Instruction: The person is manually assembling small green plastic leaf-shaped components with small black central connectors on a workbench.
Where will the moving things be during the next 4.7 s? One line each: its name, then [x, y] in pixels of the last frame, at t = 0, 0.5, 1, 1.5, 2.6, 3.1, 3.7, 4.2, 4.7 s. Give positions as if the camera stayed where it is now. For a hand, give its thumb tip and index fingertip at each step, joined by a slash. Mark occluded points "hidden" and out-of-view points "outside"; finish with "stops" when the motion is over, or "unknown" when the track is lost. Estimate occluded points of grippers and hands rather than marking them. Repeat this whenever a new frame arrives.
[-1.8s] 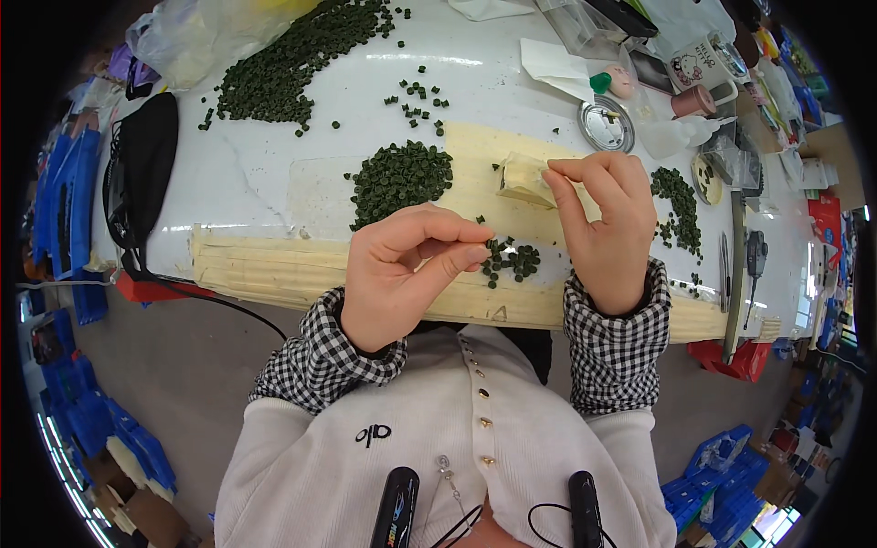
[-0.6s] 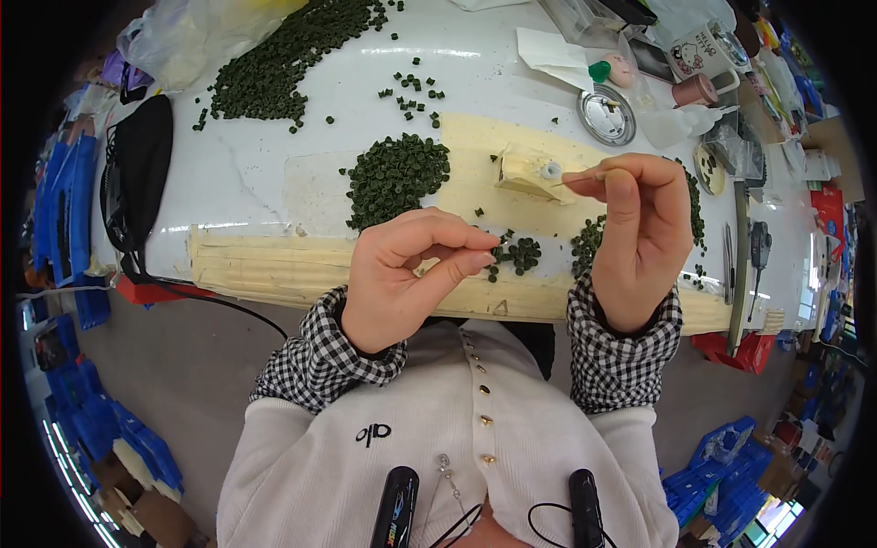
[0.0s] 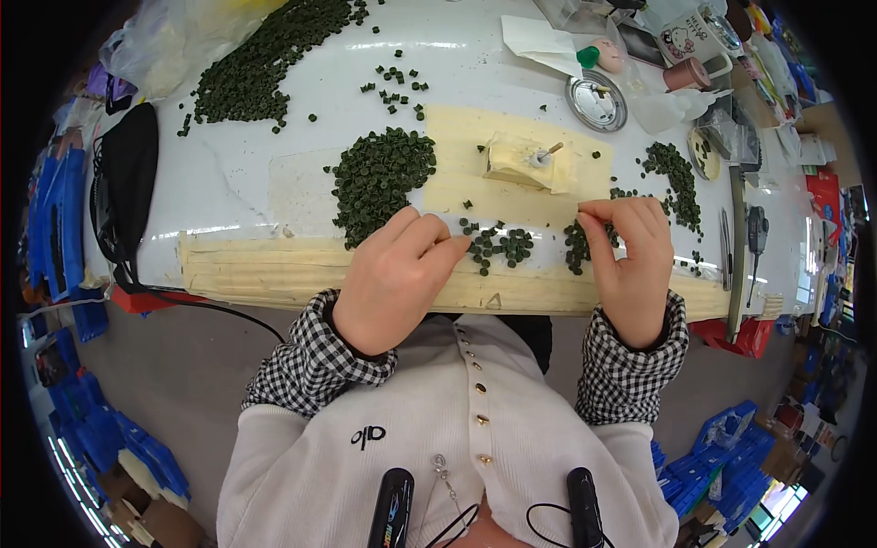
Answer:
small green leaf piece: hidden hidden hidden [426, 183] [492, 249] [497, 249] [505, 246] [505, 248] [502, 256]
small dark connector piece: hidden hidden [559, 226] [543, 228] [510, 250] [507, 248] [512, 245] [508, 248] [504, 256]
left hand: [449, 254]/[459, 240] [412, 194]/[409, 186] [417, 184]/[413, 178] [413, 183]/[407, 178] [478, 259]/[488, 235] [485, 262]/[497, 238] [489, 255]/[500, 240] [482, 248]/[497, 242] [484, 271]/[495, 247]
right hand: [591, 217]/[596, 210] [571, 238]/[580, 232] [574, 239]/[571, 225] [556, 240]/[556, 223] [509, 261]/[515, 241] [510, 261]/[515, 241] [506, 262]/[519, 245] [506, 269]/[513, 244] [506, 278]/[508, 257]

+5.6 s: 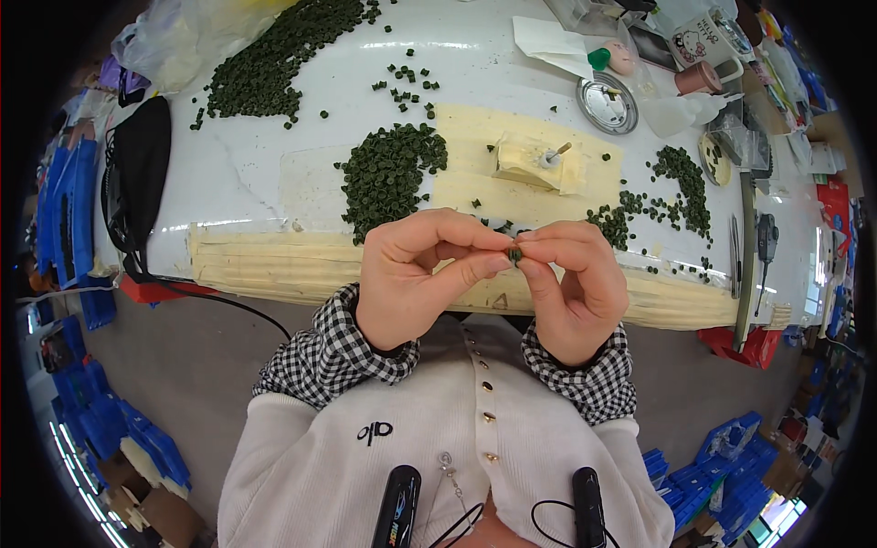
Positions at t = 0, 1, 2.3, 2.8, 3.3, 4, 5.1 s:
needle applicator with tan handle: [562, 151] [562, 151] [565, 152] [539, 235] [530, 240] [554, 150] [547, 150]
small green leaf piece: [514, 255] [516, 257] [498, 234] [502, 248] [504, 250] [493, 237] [498, 242]
small dark connector piece: [517, 255] [518, 257] [500, 233] [505, 248] [506, 250] [496, 237] [501, 241]
left hand: [492, 266]/[503, 245] [494, 268]/[505, 248] [473, 245]/[484, 229] [480, 259]/[488, 243] [480, 261]/[488, 246] [470, 247]/[481, 231] [468, 246]/[489, 232]
right hand: [518, 258]/[527, 245] [517, 262]/[529, 248] [585, 156]/[594, 145] [545, 226]/[544, 216] [530, 232]/[540, 222] [565, 152]/[575, 141] [511, 273]/[505, 238]

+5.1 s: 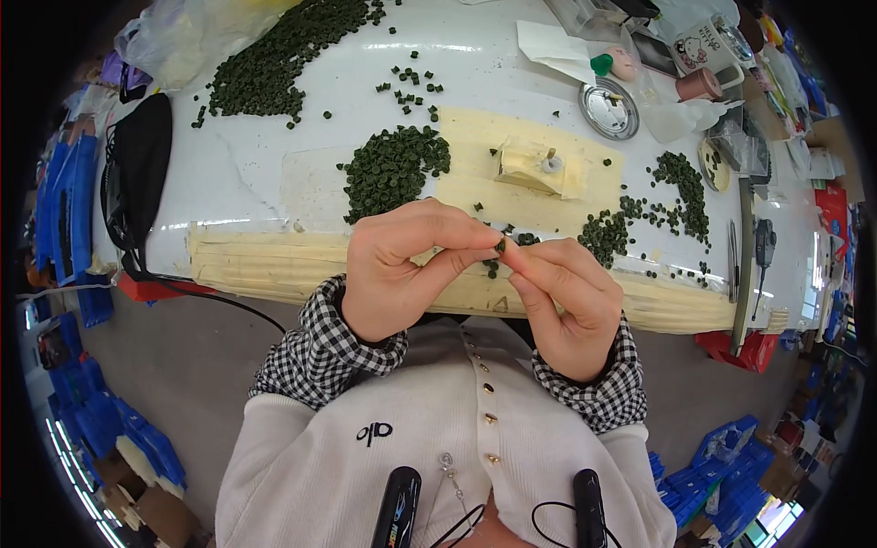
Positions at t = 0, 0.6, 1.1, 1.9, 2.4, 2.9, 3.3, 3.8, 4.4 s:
small green leaf piece: [500, 245] [500, 245] [500, 247] [493, 246] [482, 249] hidden hidden hidden hidden
small dark connector piece: [503, 245] [502, 245] [503, 247] [495, 246] [484, 249] hidden hidden hidden hidden
small green leaf piece: hidden hidden hidden hidden hidden hidden [489, 233] [493, 241] [503, 252]
small dark connector piece: hidden hidden hidden hidden hidden hidden [555, 248] [542, 249] [525, 252]
left hand: [470, 250]/[492, 236] [477, 253]/[489, 236] [470, 253]/[491, 237] [465, 253]/[475, 240] [460, 249]/[466, 236] [428, 202]/[425, 194] [472, 237]/[478, 218] [478, 246]/[500, 223] [489, 258]/[507, 241]
right hand: [513, 277]/[508, 242] [515, 278]/[507, 240] [513, 278]/[508, 243] [550, 253]/[553, 229] [585, 227]/[593, 220] [584, 226]/[593, 225] [560, 250]/[550, 236] [544, 256]/[537, 236] [521, 264]/[528, 246]

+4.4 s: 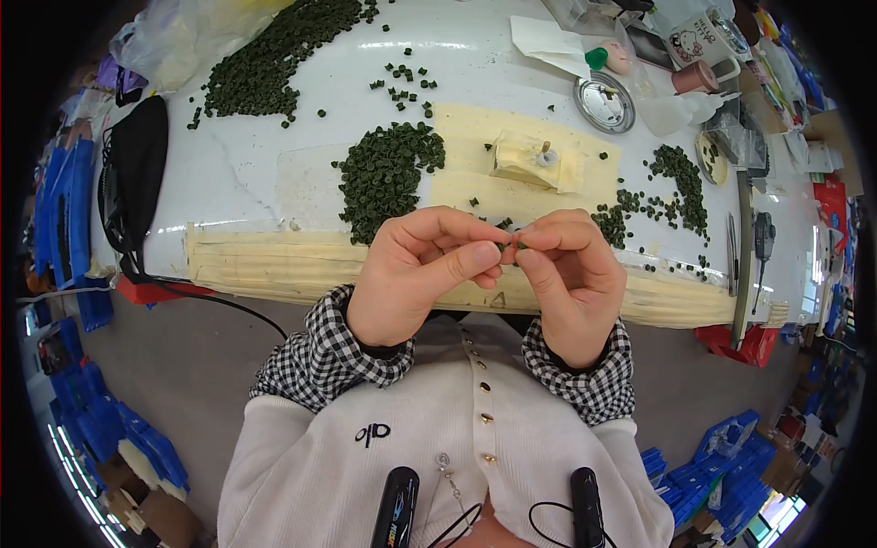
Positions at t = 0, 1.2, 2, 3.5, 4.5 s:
needle applicator with tan handle: [545, 148] [545, 148] [545, 148] [545, 148] [537, 215]
small green leaf piece: [499, 247] [499, 238] [498, 250] [487, 217] [495, 229]
small dark connector piece: [521, 247] [503, 238] [502, 250] [489, 217] [498, 229]
left hand: [485, 252]/[503, 235] [483, 253]/[491, 226] [482, 261]/[492, 241] [471, 235]/[476, 210] [475, 246]/[481, 220]
right hand: [517, 258]/[524, 240] [505, 266]/[507, 237] [505, 272]/[502, 245] [565, 165]/[574, 143] [542, 210]/[537, 197]

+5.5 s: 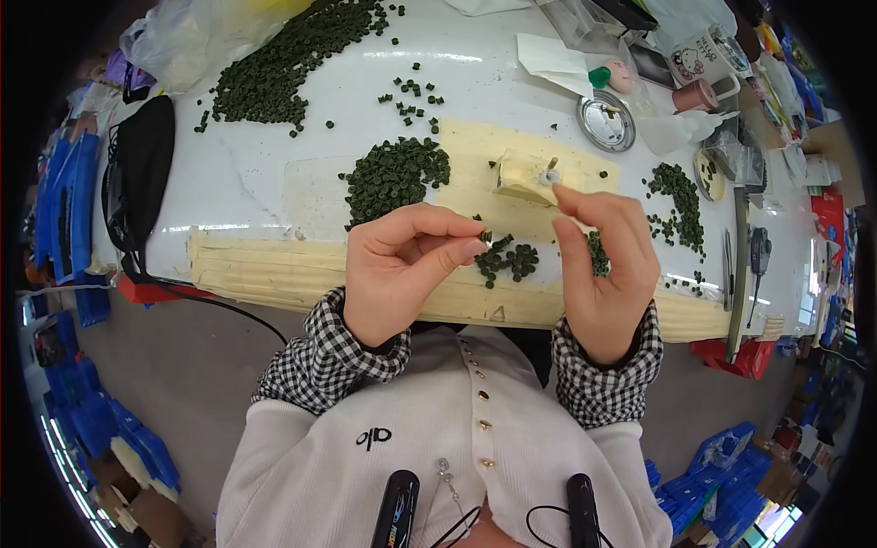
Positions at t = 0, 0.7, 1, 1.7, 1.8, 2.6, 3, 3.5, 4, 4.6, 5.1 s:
small green leaf piece: [485, 237] [494, 247] [495, 249] [468, 254] [473, 256] hidden hidden hidden hidden hidden hidden
small dark connector piece: [488, 237] [497, 247] [497, 249] [470, 254] [474, 256] hidden hidden hidden hidden hidden hidden
small green leaf piece: hidden hidden hidden hidden hidden hidden hidden hidden [480, 256] [496, 264] [499, 264]
small dark connector piece: hidden hidden hidden hidden hidden [569, 254] [547, 264] [538, 263] [517, 264] [506, 260] [505, 261]
left hand: [470, 248]/[474, 228] [476, 260]/[486, 241] [476, 261]/[488, 243] [454, 260]/[458, 248] [459, 263]/[462, 249] [443, 184]/[444, 175] [431, 187]/[441, 176] [426, 187]/[430, 178] [461, 259]/[476, 241] [480, 276]/[489, 257] [482, 279]/[490, 257]
right hand: [557, 226]/[563, 193] [508, 281]/[501, 243] unknown

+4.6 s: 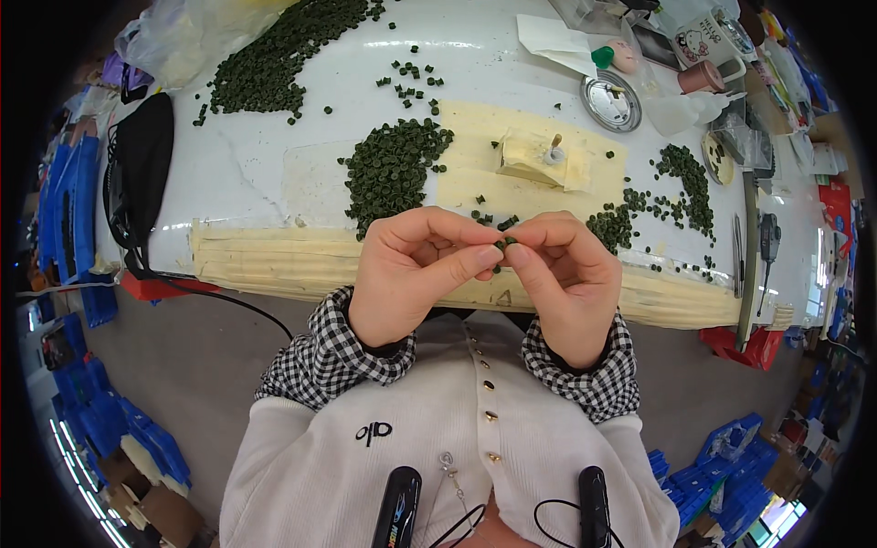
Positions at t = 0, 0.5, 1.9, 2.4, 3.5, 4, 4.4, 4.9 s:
needle applicator with tan handle: [556, 142] [556, 142] [556, 142] [556, 142] [553, 142] [543, 209] [540, 216] [571, 141]
small green leaf piece: [500, 245] [503, 245] [503, 237] [505, 243] [487, 207] [503, 225] [505, 227] [498, 225]
small dark connector piece: [510, 241] [509, 242] [508, 237] [509, 243] [490, 207] [506, 225] [508, 227] [501, 225]
left hand: [483, 259]/[492, 239] [485, 261]/[494, 238] [489, 251]/[495, 229] [486, 258]/[495, 235] [473, 223]/[477, 199] [485, 239]/[492, 217] [485, 241]/[492, 219] [480, 232]/[488, 216]
right hand: [509, 256]/[514, 238] [512, 257]/[515, 237] [518, 271]/[512, 238] [520, 273]/[512, 243] [562, 150]/[568, 139] [566, 197]/[557, 188] [560, 204]/[553, 195] [587, 133]/[597, 133]

